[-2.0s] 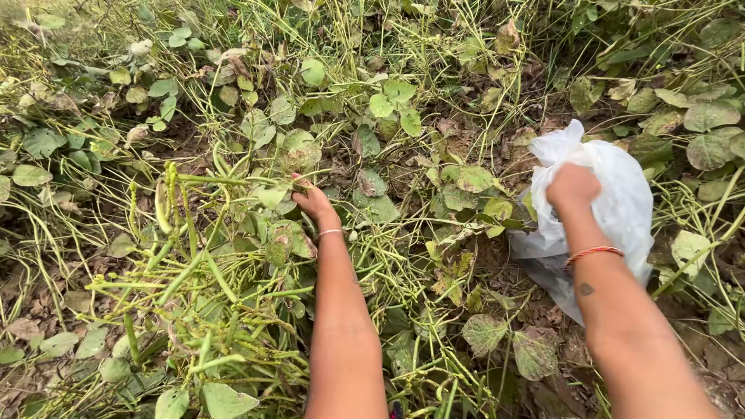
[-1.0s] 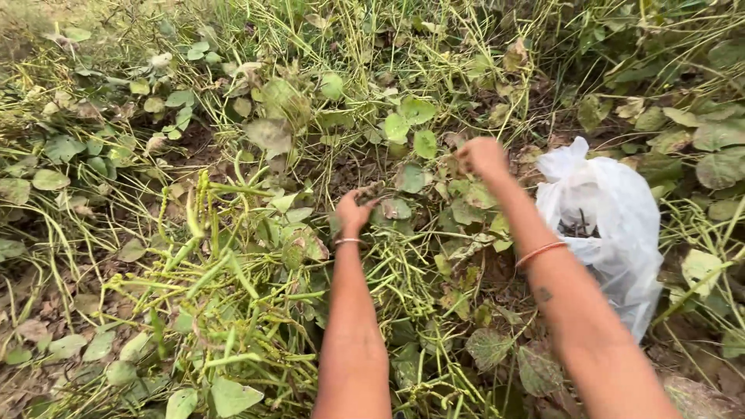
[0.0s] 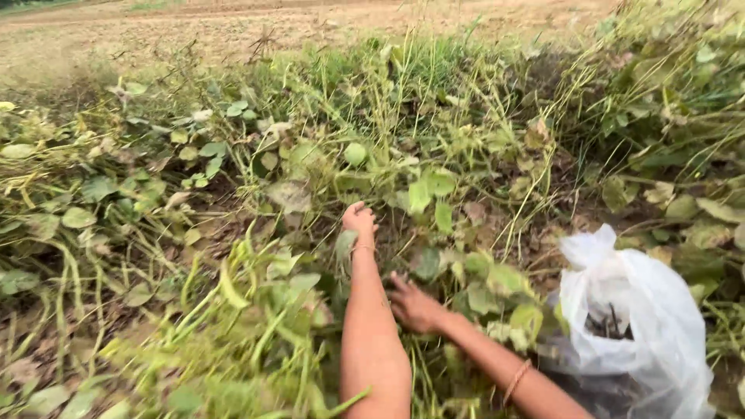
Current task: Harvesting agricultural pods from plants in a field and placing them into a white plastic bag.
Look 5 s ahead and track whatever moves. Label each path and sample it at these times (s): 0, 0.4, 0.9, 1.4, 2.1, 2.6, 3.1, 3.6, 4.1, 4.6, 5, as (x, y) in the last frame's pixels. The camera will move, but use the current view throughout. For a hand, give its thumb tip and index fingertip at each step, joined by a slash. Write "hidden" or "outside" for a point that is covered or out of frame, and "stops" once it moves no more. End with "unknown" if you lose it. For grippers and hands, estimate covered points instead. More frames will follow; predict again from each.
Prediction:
left hand: (361, 207)/(363, 202) (380, 197)/(388, 205) (367, 232)/(360, 226) (406, 249)/(412, 248) (383, 266)/(381, 247) (372, 259)/(372, 245) (359, 250)/(364, 240) (367, 254)/(371, 247) (386, 248)/(388, 243) (435, 248)/(432, 242) (557, 227)/(552, 214)
right hand: (392, 311)/(384, 292) (386, 363)/(370, 319) (439, 267)/(432, 258) (424, 254)/(418, 248) (599, 288)/(592, 275) (431, 255)/(423, 250) (408, 284)/(402, 272) (390, 257)/(391, 258) (518, 246)/(527, 245) (603, 285)/(596, 273) (588, 286)/(583, 281)

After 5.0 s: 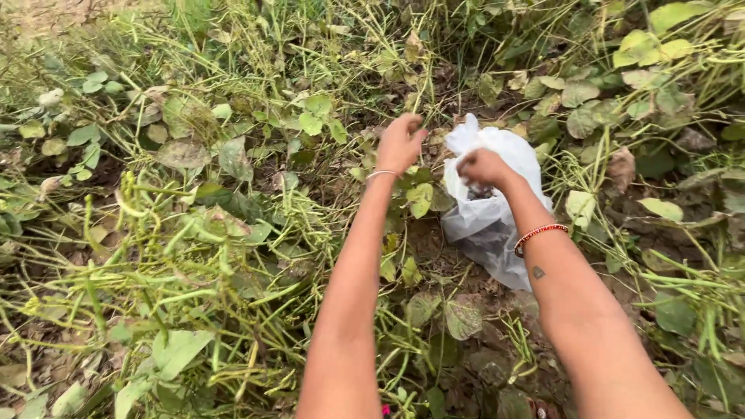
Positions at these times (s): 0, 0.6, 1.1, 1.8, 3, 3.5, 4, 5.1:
left hand: (425, 132)/(420, 123) (569, 198)/(580, 179) (582, 201)/(594, 181) (563, 184)/(568, 129) (518, 198)/(507, 171) (290, 183)/(292, 183) (384, 176)/(391, 177) (330, 173)/(328, 175)
right hand: (464, 179)/(461, 178) (547, 108)/(539, 108) (589, 83)/(572, 82) outside (479, 134)/(473, 137) (400, 172)/(405, 168) (393, 162)/(386, 169) (381, 173)/(376, 178)

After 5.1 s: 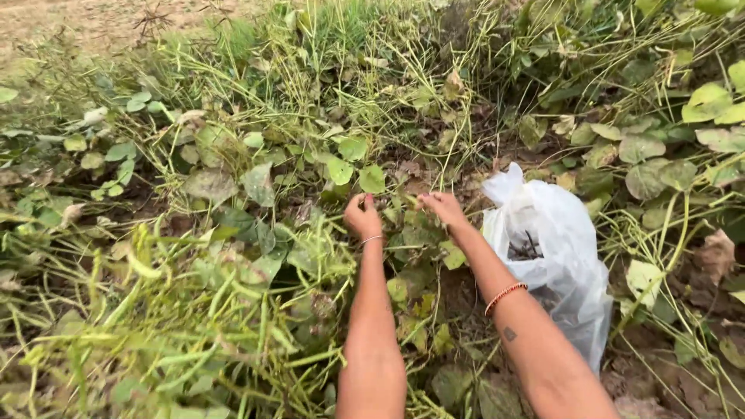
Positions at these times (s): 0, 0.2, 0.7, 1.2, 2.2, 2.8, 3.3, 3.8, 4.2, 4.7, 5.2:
small dark dried bean pod: hidden hidden hidden hidden hidden hidden (377, 199) (377, 194) (379, 193) (389, 197) (391, 205)
left hand: (371, 193)/(368, 194) (381, 197)/(379, 197) (390, 217)/(391, 212) (409, 205)/(398, 188) (379, 157)/(353, 155) (383, 188)/(353, 152) (370, 198)/(367, 196) (370, 187)/(370, 188) (369, 183)/(370, 194) (382, 193)/(376, 197) (386, 200)/(383, 197)
right hand: (424, 197)/(418, 201) (408, 192)/(401, 192) (390, 202)/(394, 206) (412, 193)/(418, 194) (406, 247)/(405, 235) (429, 203)/(425, 197) (395, 213)/(378, 198) (379, 200)/(379, 196) (385, 194)/(380, 193) (399, 203)/(397, 198) (395, 212)/(397, 209)

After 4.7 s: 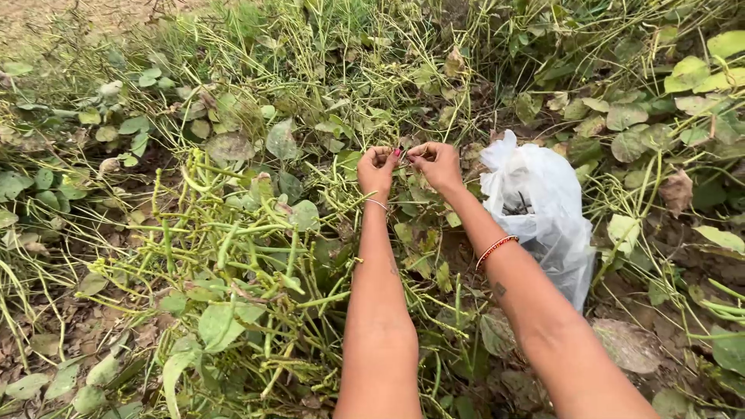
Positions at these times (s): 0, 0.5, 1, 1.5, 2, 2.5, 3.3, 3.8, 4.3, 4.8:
left hand: (397, 149)/(391, 153) (400, 157)/(396, 155) (398, 156)/(399, 167) (387, 148)/(394, 159) (389, 149)/(389, 162) (391, 150)/(392, 161) (411, 162)/(408, 151) (407, 175)/(411, 153) (363, 180)/(365, 165) (369, 173)/(368, 166)
right hand: (413, 157)/(410, 153) (409, 166)/(411, 164) (407, 166)/(414, 175) (442, 124)/(439, 129) (508, 152)/(526, 140) (400, 167)/(398, 153) (424, 138)/(415, 126) (414, 141)/(410, 128) (428, 136)/(428, 124) (411, 174)/(402, 173)

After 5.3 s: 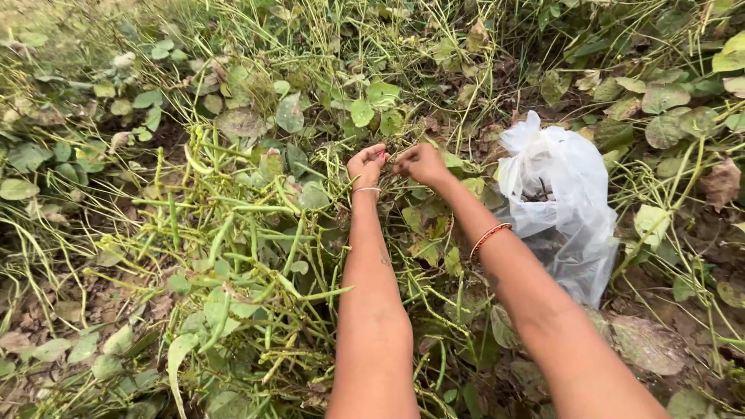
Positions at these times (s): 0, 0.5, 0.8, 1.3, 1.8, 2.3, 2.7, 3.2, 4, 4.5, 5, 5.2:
left hand: (384, 153)/(382, 144) (391, 163)/(388, 156) (393, 160)/(388, 152) (384, 157)/(380, 151) (388, 160)/(384, 151) (391, 161)/(386, 152) (390, 158)/(387, 151) (385, 149)/(384, 150) (396, 135)/(394, 135) (395, 138)/(387, 124) (396, 133)/(399, 134) (403, 137)/(403, 139)
right hand: (403, 161)/(398, 162) (396, 182)/(405, 184) (399, 171)/(405, 179) (419, 183)/(415, 179) (419, 155)/(418, 162) (547, 153)/(554, 145) (433, 159)/(429, 146) (424, 142)/(421, 140) (431, 123)/(425, 127) (438, 119)/(431, 128) (442, 117)/(431, 125) (442, 106)/(428, 118)

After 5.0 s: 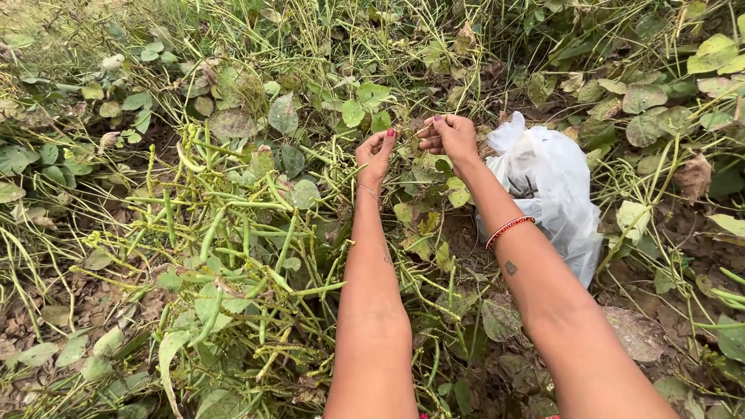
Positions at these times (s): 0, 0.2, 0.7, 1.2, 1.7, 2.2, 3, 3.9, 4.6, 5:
bean sprig with curved pale green pod: hidden hidden (415, 115) (417, 107) (417, 106) (422, 109) (423, 134) (417, 131) hidden hidden
left hand: (391, 132)/(394, 133) (397, 136)/(397, 138) (411, 144)/(411, 137) (413, 123)/(412, 108) (422, 109)/(420, 102) (419, 109)/(421, 101) (413, 134)/(414, 137) (410, 131)/(411, 130) (400, 130)/(396, 135) (389, 127)/(392, 135)
right hand: (437, 116)/(426, 124) (437, 105)/(422, 117) (417, 120)/(415, 117) (420, 115)/(418, 117) (414, 122)/(416, 122) (422, 118)/(420, 122) (434, 140)/(428, 123) (429, 112)/(423, 119) (423, 126)/(423, 129) (434, 124)/(427, 124)

